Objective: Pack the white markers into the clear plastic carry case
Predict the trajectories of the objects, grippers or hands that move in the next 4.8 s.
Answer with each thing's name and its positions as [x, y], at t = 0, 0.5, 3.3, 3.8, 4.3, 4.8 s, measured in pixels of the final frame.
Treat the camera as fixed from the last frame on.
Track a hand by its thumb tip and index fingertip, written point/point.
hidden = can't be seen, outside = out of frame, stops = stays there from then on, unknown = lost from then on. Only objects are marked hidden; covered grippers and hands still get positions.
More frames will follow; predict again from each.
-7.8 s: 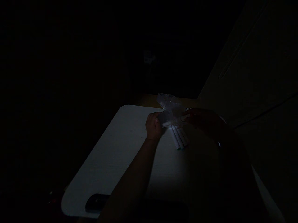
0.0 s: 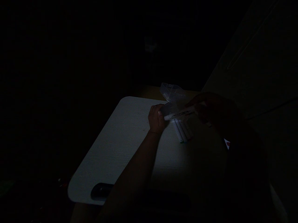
white marker: [184, 112] [176, 115] hidden hidden hidden hidden
white marker: hidden hidden hidden hidden [217, 95] [193, 106]
right hand: [194, 104]/[188, 105] [184, 112]/[178, 113] unknown

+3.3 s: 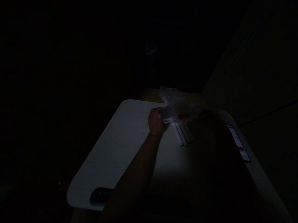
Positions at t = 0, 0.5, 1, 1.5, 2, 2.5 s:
white marker: hidden hidden [215, 98] [192, 109] [182, 114] [176, 117]

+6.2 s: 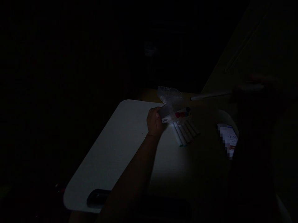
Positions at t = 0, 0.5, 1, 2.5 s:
white marker: [223, 93] [207, 102] [191, 109] [175, 116]
right hand: [227, 92]/[236, 80] [220, 91]/[224, 76] [200, 104]/[194, 100] [187, 115]/[178, 113]

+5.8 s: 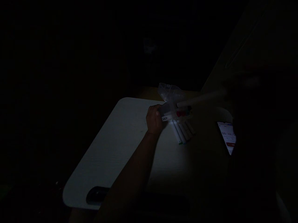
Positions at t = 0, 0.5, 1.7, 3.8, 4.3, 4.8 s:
white marker: hidden [180, 108] [173, 115] hidden hidden hidden

